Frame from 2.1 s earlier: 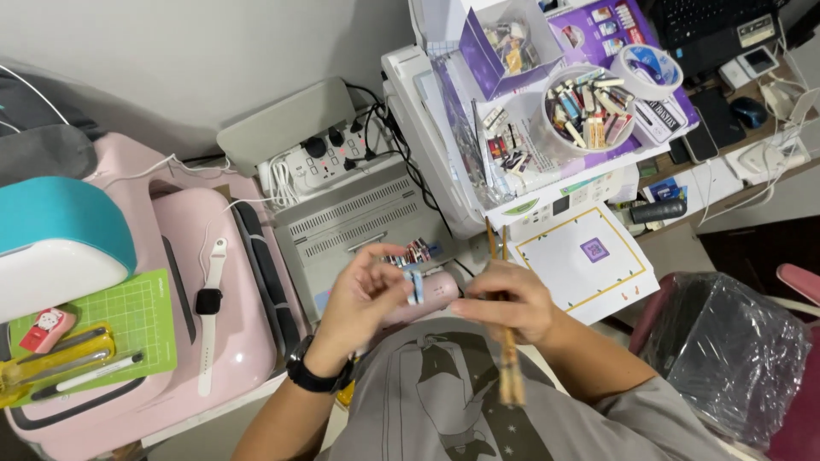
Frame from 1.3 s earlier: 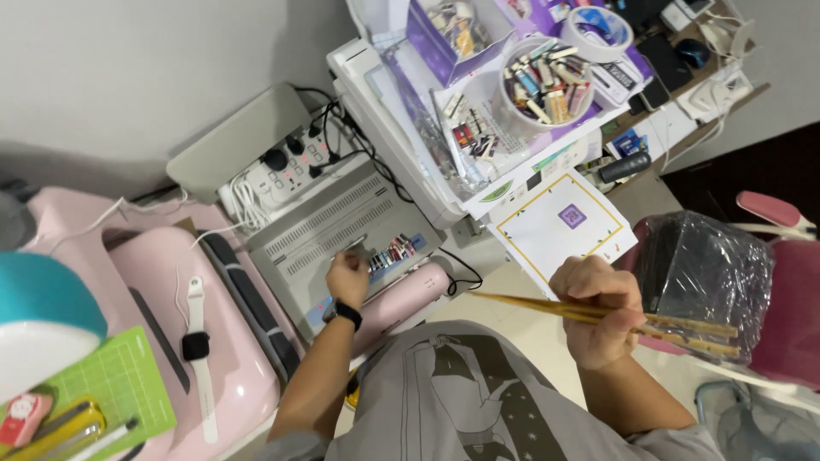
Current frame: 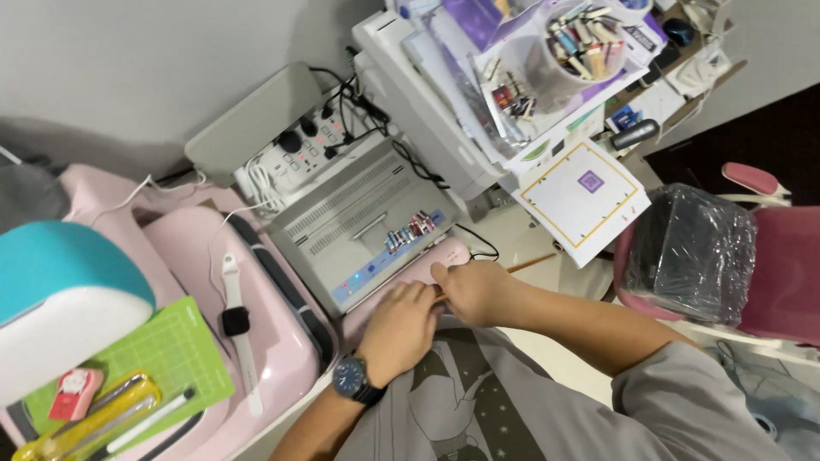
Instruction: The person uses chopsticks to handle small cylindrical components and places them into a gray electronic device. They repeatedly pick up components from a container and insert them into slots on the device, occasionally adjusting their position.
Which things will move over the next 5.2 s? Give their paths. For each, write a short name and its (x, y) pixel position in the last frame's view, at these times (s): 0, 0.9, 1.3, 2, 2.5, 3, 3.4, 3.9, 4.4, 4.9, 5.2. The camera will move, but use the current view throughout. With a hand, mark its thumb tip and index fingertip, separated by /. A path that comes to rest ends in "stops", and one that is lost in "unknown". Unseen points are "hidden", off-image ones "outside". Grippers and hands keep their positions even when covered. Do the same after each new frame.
pair of wooden chopsticks: (493, 275) (397, 221) (405, 227) (408, 225) (372, 250) (382, 272) (388, 256) (338, 245) (319, 244) (350, 243) (351, 229)
small bunch of dark and white components: hidden hidden hidden hidden (588, 37) (573, 128) (439, 253) (413, 249) (401, 256) (408, 250) (408, 251)
left hand: (439, 313)/(434, 303) (385, 256)/(367, 229) (395, 271)/(368, 227) (408, 265)/(372, 233) (382, 276)/(349, 257) (407, 260)/(402, 246) (432, 263)/(430, 255) (396, 261)/(394, 260) (386, 258)/(384, 249) (401, 257)/(390, 243) (410, 261)/(396, 245)
right hand: (440, 305)/(445, 284) (606, 92)/(615, 73) (580, 67)/(582, 47) (576, 66)/(567, 58) (585, 48)/(583, 38) (564, 144)/(566, 112) (443, 261)/(439, 245) (436, 238)/(431, 227) (427, 247)/(420, 241) (419, 258)/(417, 245) (419, 261)/(412, 245)

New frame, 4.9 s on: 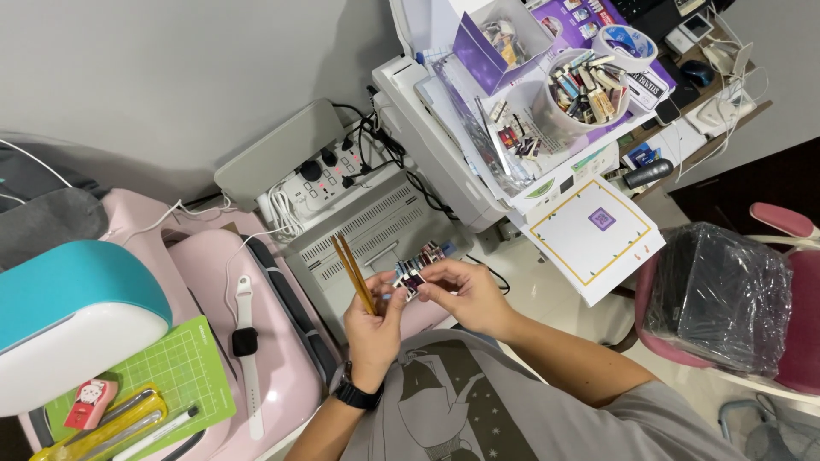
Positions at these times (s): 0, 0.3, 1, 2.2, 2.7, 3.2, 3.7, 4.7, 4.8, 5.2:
pair of wooden chopsticks: (355, 274) (357, 260) (329, 258) (366, 287) (385, 303) (392, 329) (401, 360) (324, 307) (318, 292) (308, 280)
small bunch of dark and white components: (410, 283) (411, 284) (399, 287) (411, 284) (414, 289) (419, 298) (423, 307) (400, 293) (401, 290) (393, 284)
left hand: (403, 290)/(393, 276) (412, 294)/(400, 277) (405, 289)/(387, 282) (415, 296)/(404, 287) (418, 297)/(408, 281) (426, 307)/(414, 294) (423, 312)/(417, 298) (402, 301)/(391, 297) (401, 299)/(388, 292) (395, 293)/(384, 284)
right hand: (420, 292)/(419, 279) (421, 294)/(415, 278) (408, 299)/(404, 279) (422, 291)/(420, 281) (421, 290)/(419, 278) (428, 299)/(420, 286) (433, 305)/(428, 300) (618, 112)/(610, 99) (618, 95)/(618, 81) (587, 109)/(595, 103)

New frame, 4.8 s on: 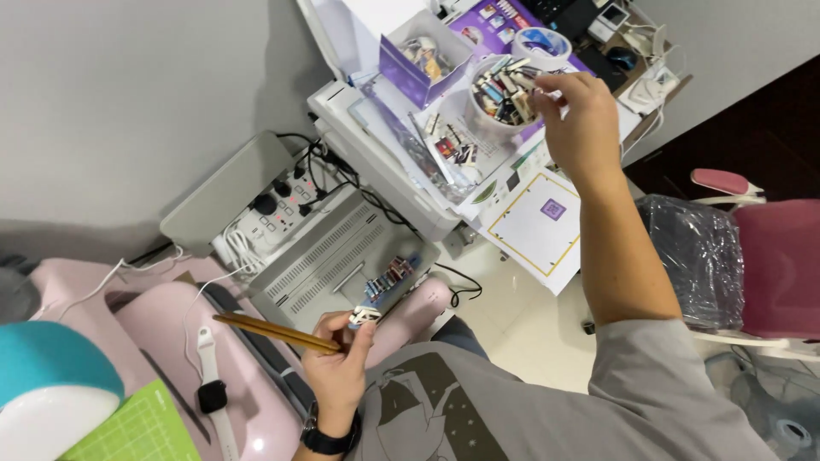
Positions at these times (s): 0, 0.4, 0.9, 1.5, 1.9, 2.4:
pair of wooden chopsticks: (279, 333) (268, 322) (272, 324) (333, 322) (297, 366) (342, 431)
small bunch of dark and white components: (365, 315) (357, 310) (355, 299) (361, 309) (366, 328) (373, 341)
small cream-edged component: hidden (515, 104) (454, 186) (366, 304) (374, 327) (380, 342)
left hand: (367, 325)/(352, 320) (360, 319)/(348, 312) (360, 308)/(345, 304) (365, 317)/(350, 305) (375, 331)/(359, 318) (381, 345)/(364, 328)
right hand: (539, 96)/(536, 83) (515, 112)/(521, 105) (471, 190)/(438, 192) (368, 312)/(358, 300) (367, 328)/(365, 319) (373, 342)/(364, 320)

